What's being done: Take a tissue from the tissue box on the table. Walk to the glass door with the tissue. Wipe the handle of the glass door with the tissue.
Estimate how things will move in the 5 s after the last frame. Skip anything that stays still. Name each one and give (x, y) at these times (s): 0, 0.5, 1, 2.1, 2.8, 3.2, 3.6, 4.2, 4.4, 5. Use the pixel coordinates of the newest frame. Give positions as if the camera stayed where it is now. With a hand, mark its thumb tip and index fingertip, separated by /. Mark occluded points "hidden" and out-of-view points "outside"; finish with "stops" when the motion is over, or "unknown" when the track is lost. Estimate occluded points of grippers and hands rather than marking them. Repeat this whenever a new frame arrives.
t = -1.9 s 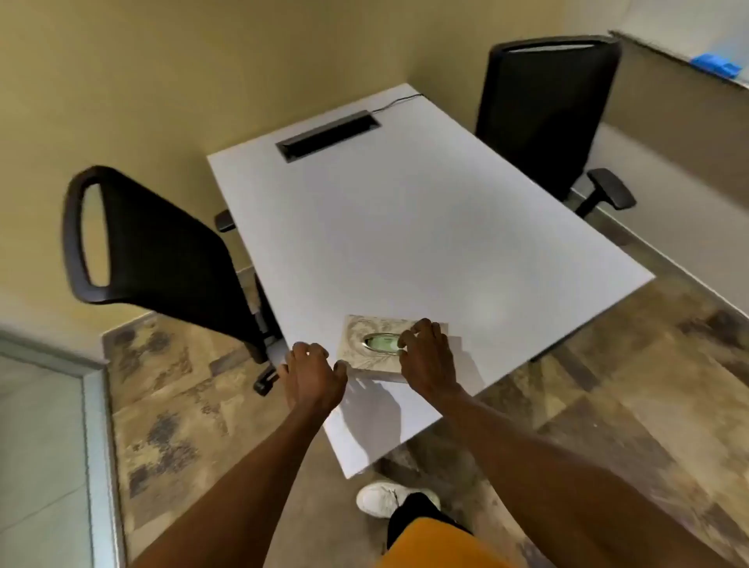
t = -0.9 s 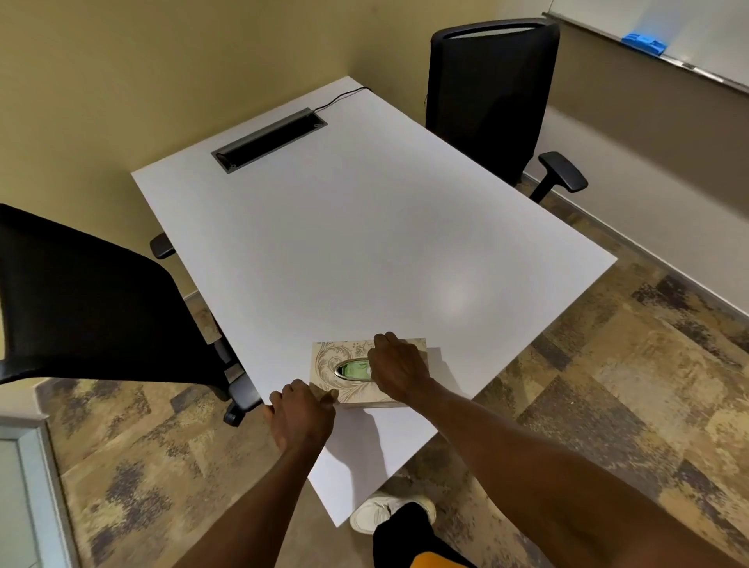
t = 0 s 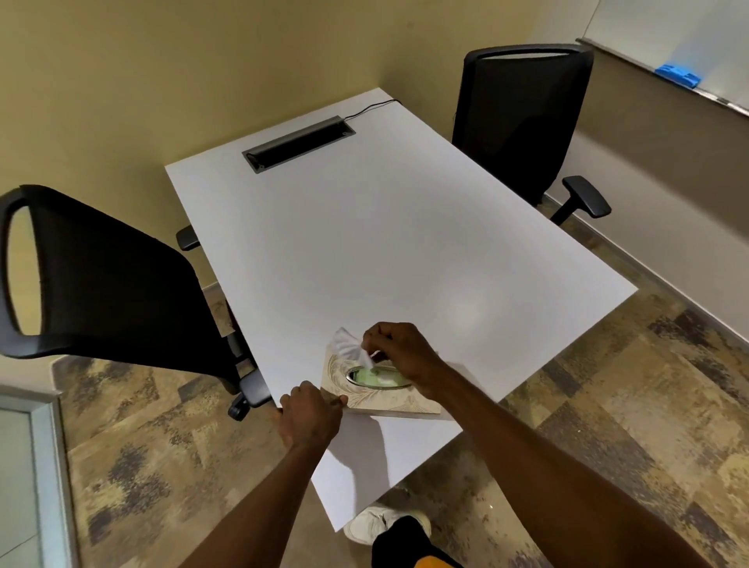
white tissue: (350, 348) (277, 421) outside outside outside hidden hidden hidden hidden hidden
left hand: (341, 394)/(314, 400) (252, 421)/(265, 416) outside outside unknown
right hand: (366, 344)/(364, 352) (286, 408)/(287, 410) outside outside outside unknown

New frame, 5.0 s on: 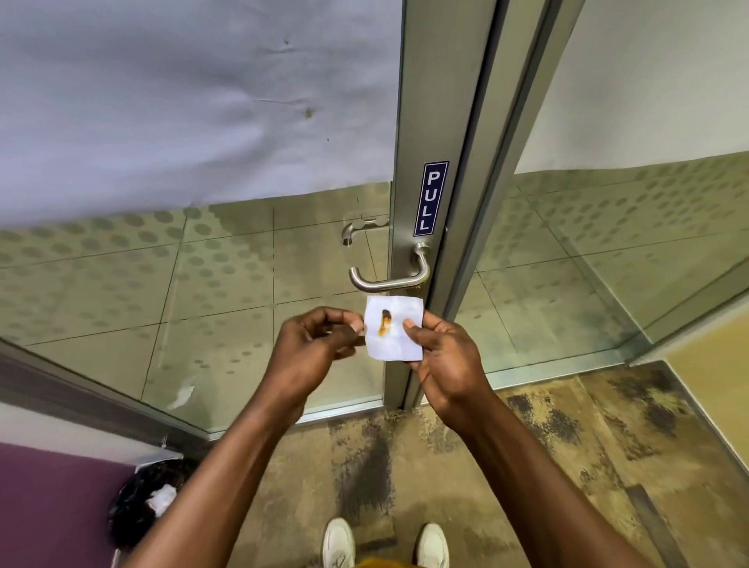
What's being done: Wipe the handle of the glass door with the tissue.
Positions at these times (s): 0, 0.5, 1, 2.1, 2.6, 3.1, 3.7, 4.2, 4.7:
white tissue: (393, 328) (386, 352) (405, 378) (422, 256) (418, 273) (418, 260) (412, 284) (369, 287) hidden
left hand: (353, 328)/(358, 324) (360, 354)/(359, 347) (390, 377)/(384, 367) unknown
right hand: (403, 323)/(392, 306) (409, 348)/(399, 338) (428, 370)/(414, 360) (439, 263)/(430, 249) (420, 291)/(415, 273) (438, 269)/(418, 258) (410, 297)/(417, 278) (376, 315)/(386, 296) (359, 280)/(360, 272)

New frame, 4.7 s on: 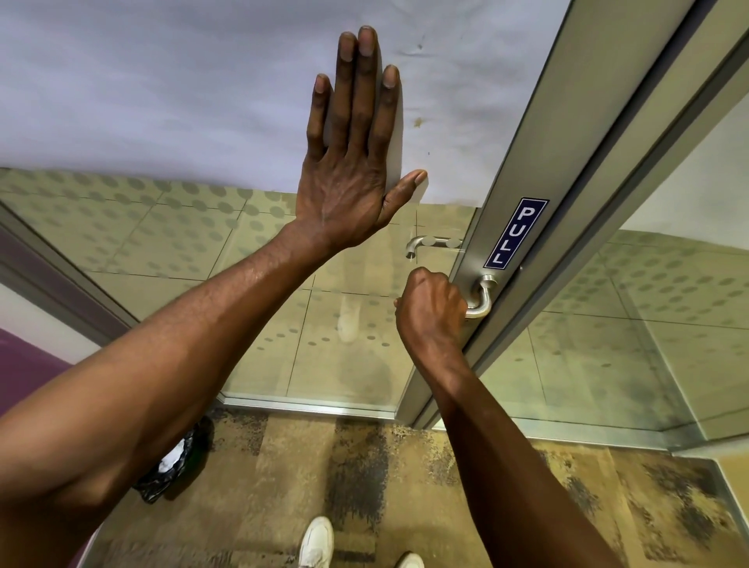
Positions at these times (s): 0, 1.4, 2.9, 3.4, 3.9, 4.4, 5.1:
white tissue: hidden (479, 290) hidden (433, 312) (482, 290) (479, 301) hidden
right hand: (415, 298)/(418, 291) (503, 304)/(479, 290) (417, 290)/(410, 291) (442, 316)/(454, 319) (504, 311)/(483, 288) (481, 317)/(486, 306) (404, 286)/(414, 293)

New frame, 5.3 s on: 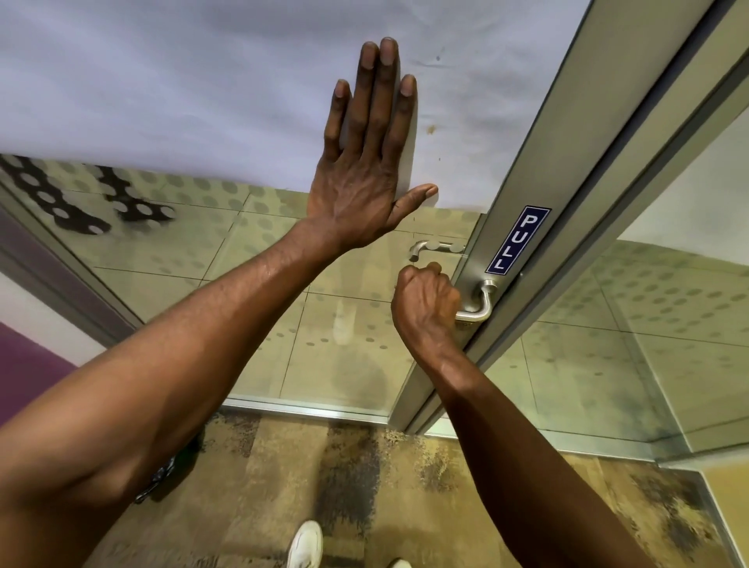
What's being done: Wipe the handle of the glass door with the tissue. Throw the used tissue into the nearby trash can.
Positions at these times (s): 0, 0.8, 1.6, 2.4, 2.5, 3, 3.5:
white tissue: hidden (361, 314) (243, 352) (155, 437) (130, 447) (57, 451) (72, 439)
left hand: (431, 170)/(381, 75) (354, 247)/(347, 221) (242, 357)/(238, 353) (149, 445)/(141, 444) (119, 453)/(112, 453) outside (12, 506)/outside
right hand: (417, 284)/(415, 280) (362, 300)/(354, 301) (251, 341)/(250, 347) (159, 437)/(157, 430) (135, 446)/(132, 439) (59, 448)/(66, 437) (77, 435)/(77, 433)

